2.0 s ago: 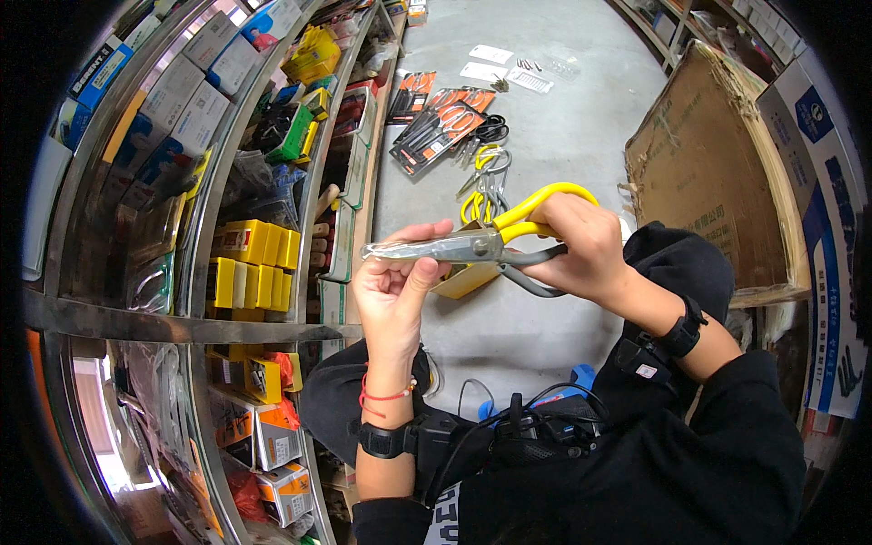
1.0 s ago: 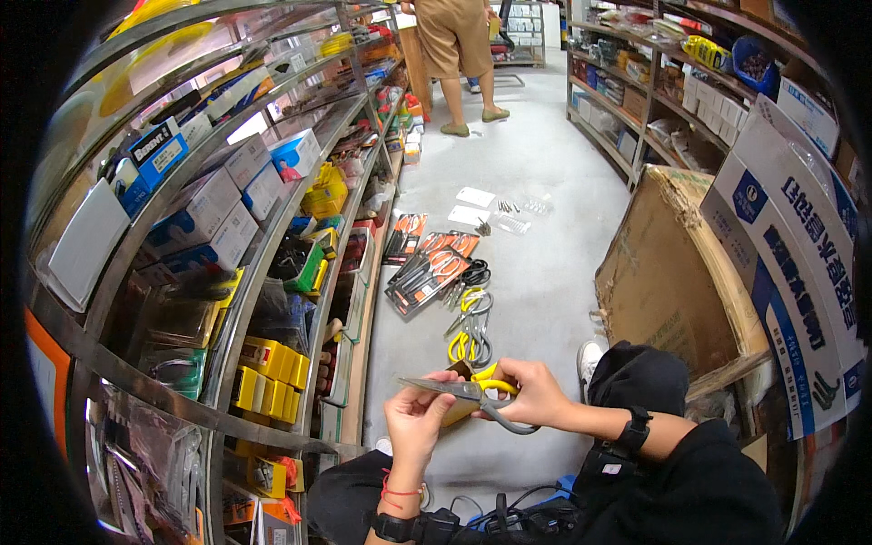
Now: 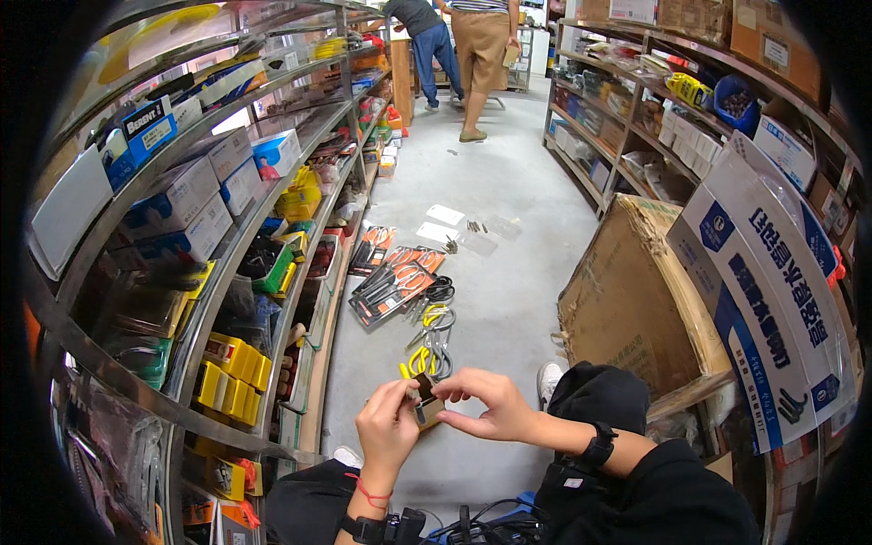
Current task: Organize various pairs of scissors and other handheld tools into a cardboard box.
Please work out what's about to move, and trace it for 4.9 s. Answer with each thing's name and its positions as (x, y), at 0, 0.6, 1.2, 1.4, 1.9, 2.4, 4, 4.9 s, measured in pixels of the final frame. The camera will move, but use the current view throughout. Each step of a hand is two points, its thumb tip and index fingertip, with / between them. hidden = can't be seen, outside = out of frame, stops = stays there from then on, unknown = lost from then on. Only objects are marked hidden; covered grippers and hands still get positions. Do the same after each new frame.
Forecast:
yellow and grey handled scissors: (418, 394) (432, 389) (444, 400) (449, 403) (460, 411) (461, 425) (408, 426) hidden
small yellow cardboard box: (428, 406) (428, 406) (428, 406) (428, 406) (428, 406) (434, 421) (386, 450) (411, 435)
left hand: (405, 398)/(411, 385) (437, 410)/(442, 397) (398, 405)/(377, 379) (373, 408)/(355, 391) (381, 420)/(376, 421) (395, 435)/(383, 426) (413, 442)/(397, 421) (413, 445)/(395, 422)
right hand: (444, 410)/(444, 391) (444, 402)/(459, 404) (445, 411)/(457, 412) (453, 412)/(466, 411) (463, 419)/(476, 414) (465, 428)/(476, 421) (427, 424)/(433, 419) (452, 398)/(457, 393)

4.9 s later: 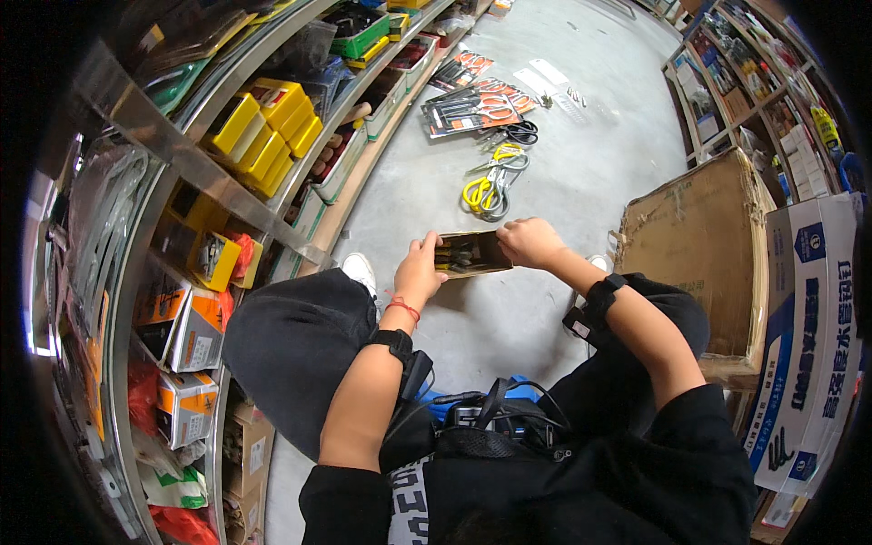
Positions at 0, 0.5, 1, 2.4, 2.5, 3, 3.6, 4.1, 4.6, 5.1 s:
small yellow cardboard box: (471, 255) (468, 231) (462, 230) (463, 236) (462, 237) (465, 238) (464, 232) (474, 205) stops
yellow and grey handled scissors: hidden hidden (487, 201) (487, 201) (487, 201) (489, 198) (546, 153) (511, 134) (506, 192) (522, 224)
clear plastic blade sleeve: hidden hidden hidden (495, 218) (501, 216) (501, 212) (560, 152) (617, 193) (620, 164) (649, 135)
left hand: (442, 276)/(434, 243) (430, 261)/(425, 227) (423, 266)/(418, 232) (428, 264)/(422, 229) (427, 263)/(422, 228) (433, 262)/(427, 227) (436, 252)/(427, 218) (527, 142)/(521, 143) (533, 207)/(511, 207) (524, 247)/(502, 240)
right hand: (505, 240)/(511, 238) (535, 240)/(539, 237) (506, 201)/(508, 200) (491, 210)/(495, 214) (499, 209)/(502, 213) (509, 200)/(506, 203) (562, 149)/(562, 151) (630, 199)/(612, 195) (621, 165)/(608, 152) (654, 130)/(640, 122)

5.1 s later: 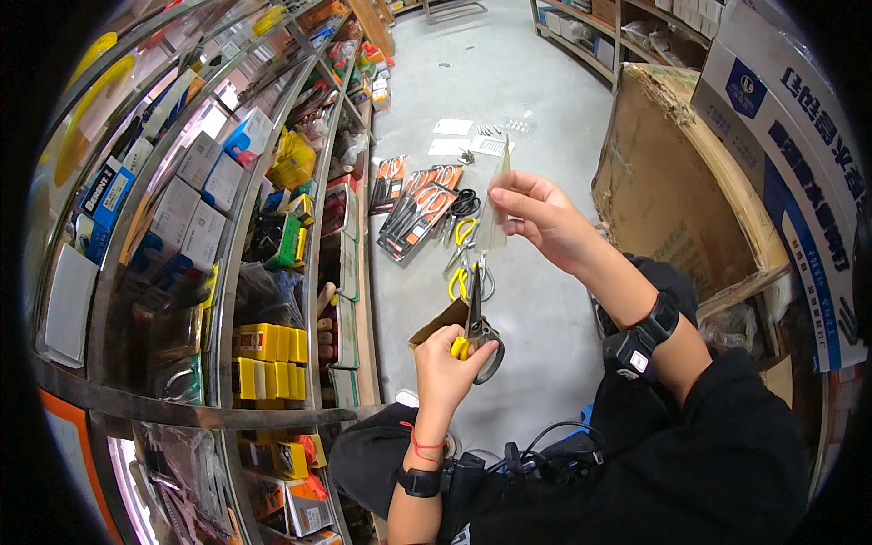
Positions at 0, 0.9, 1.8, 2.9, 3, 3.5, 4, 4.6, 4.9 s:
yellow and grey handled scissors: (474, 324) (476, 327) (476, 331) (478, 336) (478, 336) (484, 336) (479, 338) (393, 306) (388, 315)
clear plastic blade sleeve: (497, 198) (501, 209) (480, 234) (466, 266) (466, 270) (472, 278) (467, 296) (332, 275) (339, 316)
left hand: (487, 340)/(467, 346) (488, 342)/(462, 353) (488, 346)/(461, 355) (499, 350)/(474, 350) (500, 348)/(472, 343) (501, 352)/(472, 337) (501, 353)/(465, 340) (422, 298)/(407, 296) (400, 306)/(399, 306)
right hand: (495, 192)/(485, 190) (485, 212)/(494, 210) (465, 262)/(478, 259) (486, 220)/(462, 226) (481, 232)/(461, 229) (472, 253)/(466, 248) (467, 267)/(464, 262) (459, 287)/(447, 271) (451, 309)/(440, 310)

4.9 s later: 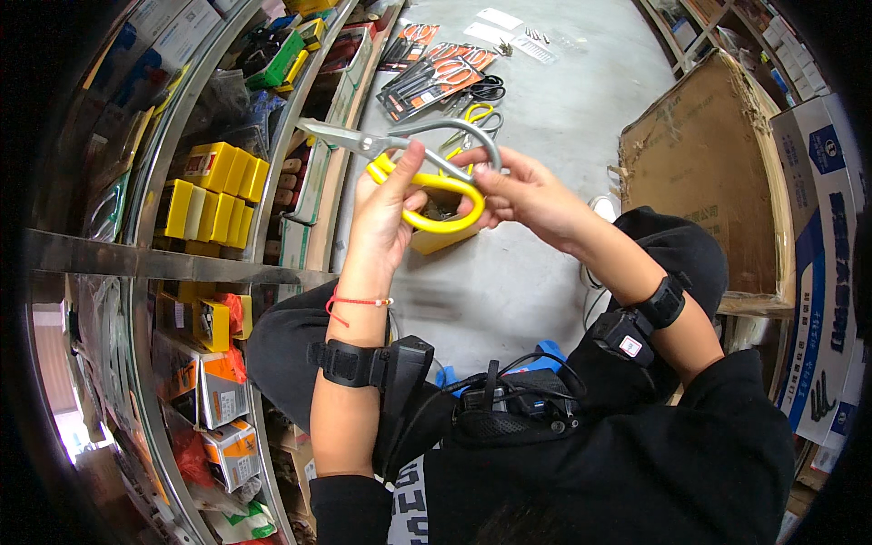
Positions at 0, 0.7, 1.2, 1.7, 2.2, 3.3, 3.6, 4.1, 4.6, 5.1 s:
small yellow cardboard box: (443, 221) (443, 221) (454, 245) (450, 246) (442, 244) (432, 245) (438, 242) stops
yellow and grey handled scissors: (392, 150) (470, 110) (514, 110) (520, 172) (462, 226) hidden hidden hidden hidden hidden
clear plastic blade sleeve: (328, 134) (402, 71) (520, 46) (552, 127) hidden hidden hidden hidden hidden hidden
left hand: (417, 141)/(410, 145) (417, 262)/(410, 227) (432, 265)/(428, 264) (433, 262)/(430, 261) (433, 259)/(431, 257) stops
right hand: (479, 167)/(459, 167) (546, 140)/(524, 130) (520, 187)/(497, 156) (505, 191)/(488, 173) (463, 231)/(448, 220) (457, 227)/(441, 198) (469, 220)/(454, 194) (467, 218)/(466, 208) (473, 205)/(483, 196) (462, 211)/(470, 202)

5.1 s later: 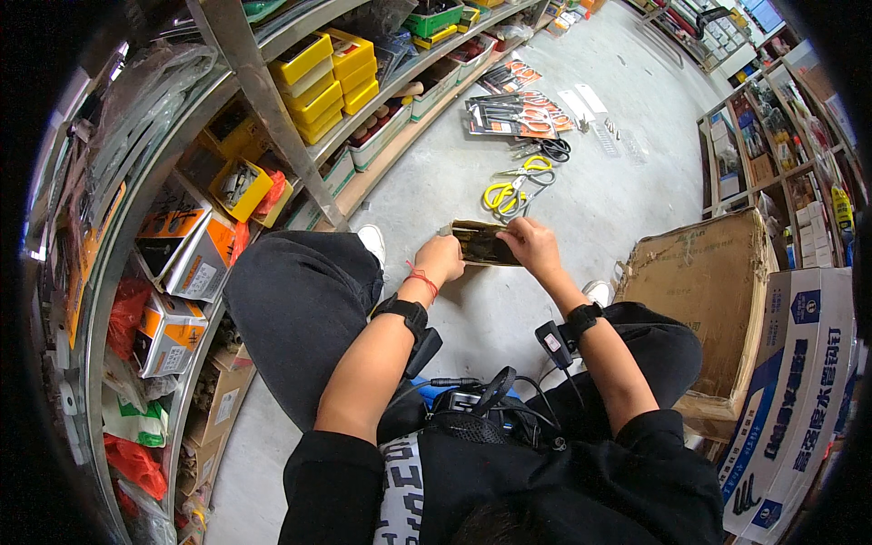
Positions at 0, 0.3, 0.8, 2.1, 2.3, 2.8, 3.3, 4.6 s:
small yellow cardboard box: (484, 244) (479, 245) (480, 241) (466, 248) (468, 244) (468, 235) (465, 241) (489, 233)
yellow and grey handled scissors: (510, 195) (510, 195) (510, 195) (510, 195) (510, 195) (510, 195) (516, 205) (541, 190)
left hand: (458, 261)/(456, 258) (459, 263)/(456, 259) (459, 257)/(456, 255) (449, 265)/(445, 259) (447, 262)/(443, 255) (438, 252)/(439, 241) (434, 259)/(436, 247) (457, 251)/(456, 239)
right hand: (502, 231)/(513, 227) (495, 239)/(504, 234) (503, 233)/(503, 233) (482, 243)/(484, 241) (505, 230)/(511, 230) (545, 255)/(544, 252) (511, 215)/(520, 221) (539, 220)/(540, 209)

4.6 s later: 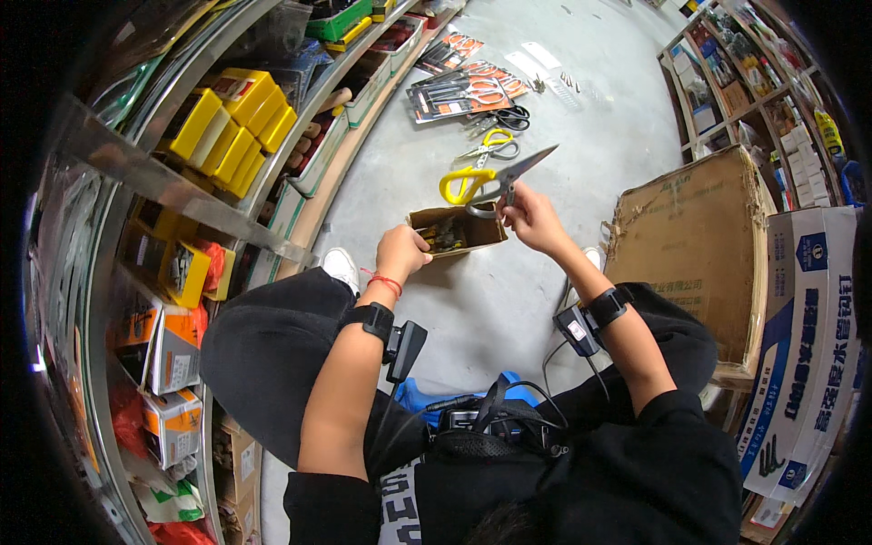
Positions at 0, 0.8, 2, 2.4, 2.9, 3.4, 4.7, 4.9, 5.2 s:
yellow and grey handled scissors: (499, 181) (456, 230) hidden hidden hidden hidden hidden hidden hidden
yellow and grey handled scissors: (473, 175) (473, 175) (473, 175) (473, 175) (473, 175) (473, 175) (473, 177) (479, 177) (499, 193)
left hand: (427, 257)/(424, 245) (427, 265)/(424, 254) (426, 265)/(424, 251) (426, 272)/(421, 260) (422, 271)/(421, 257) (426, 275)/(426, 263) (419, 268)/(420, 251) stops
right hand: (506, 209)/(505, 197) (479, 224)/(477, 216) (439, 235)/(430, 220) (420, 243)/(427, 238) (446, 238)/(447, 234) (473, 235)/(474, 231) (466, 189)/(484, 191) (478, 187)/(486, 191) (502, 200)/(505, 201)

